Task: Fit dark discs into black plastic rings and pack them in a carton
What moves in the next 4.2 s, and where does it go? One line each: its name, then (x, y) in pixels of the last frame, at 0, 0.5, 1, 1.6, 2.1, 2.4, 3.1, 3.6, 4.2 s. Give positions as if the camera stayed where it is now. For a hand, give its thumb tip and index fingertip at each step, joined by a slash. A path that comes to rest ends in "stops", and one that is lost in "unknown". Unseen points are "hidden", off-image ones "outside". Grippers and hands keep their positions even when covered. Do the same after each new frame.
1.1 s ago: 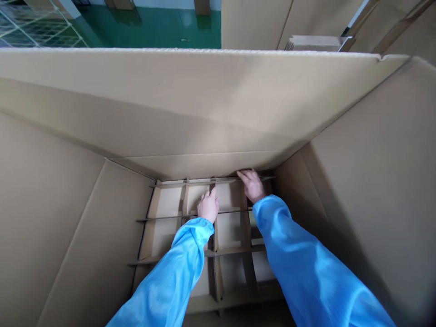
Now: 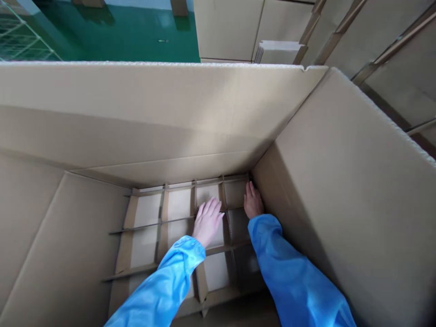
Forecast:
left hand: (220, 213)/(220, 203) (125, 284)/(127, 261) (161, 259)/(163, 241) (151, 248)/(146, 232) (140, 256)/(139, 239) (179, 293)/(187, 278) (240, 268)/(242, 242) outside outside
right hand: (245, 195)/(243, 185) (238, 248)/(229, 236) (191, 234)/(179, 221) (200, 244)/(193, 228) (265, 245)/(256, 232) (261, 269)/(244, 255) (264, 264)/(264, 250) (261, 258)/(256, 242) (214, 274)/(201, 263)

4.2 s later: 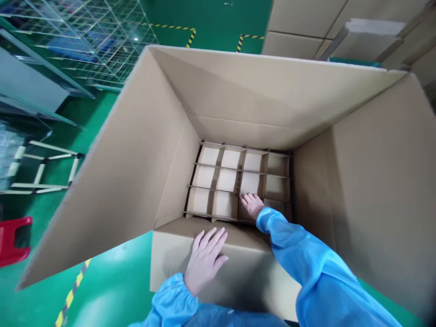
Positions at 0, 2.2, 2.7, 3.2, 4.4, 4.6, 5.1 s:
right hand: (248, 204)/(240, 197) outside unknown

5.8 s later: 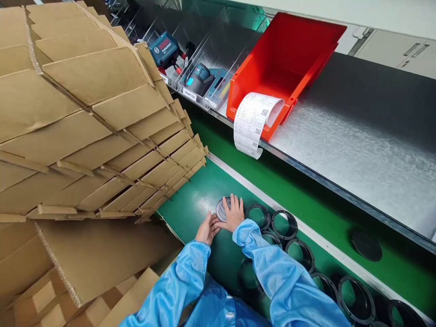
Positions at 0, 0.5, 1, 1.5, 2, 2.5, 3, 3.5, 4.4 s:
round black louvered disc: (225, 209) (224, 203) (224, 203) (224, 203) (224, 203) (224, 203) (224, 203) (224, 203) (216, 264)
round black louvered disc: (367, 244) (367, 244) (349, 228) (243, 254) (248, 273) (250, 269) (246, 255) (248, 210) (255, 221)
left hand: (211, 210)/(219, 215) (228, 221)/(224, 209) unknown
right hand: (217, 222)/(225, 197) (254, 200)/(256, 191) (370, 231)/(363, 234) (283, 297)/(269, 284) (301, 307)/(283, 287) (311, 291)/(278, 286) (256, 302)/(257, 246) (246, 221)/(256, 198) (245, 252)/(250, 217)

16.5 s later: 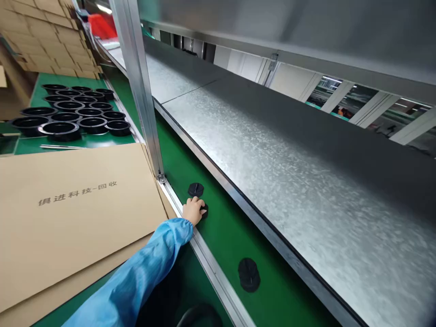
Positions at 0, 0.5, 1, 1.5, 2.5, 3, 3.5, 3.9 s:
thin dark disc: (202, 210) (195, 190) (280, 324) hidden hidden hidden hidden hidden
thin dark disc: (196, 190) (197, 186) (286, 322) hidden hidden hidden hidden hidden
thin dark disc: (249, 274) (249, 274) (249, 274) (249, 274) (250, 259) (242, 248) (237, 248) (245, 300)
left hand: (203, 210)/(203, 206) (202, 189)/(200, 186) (280, 314)/(287, 303) unknown

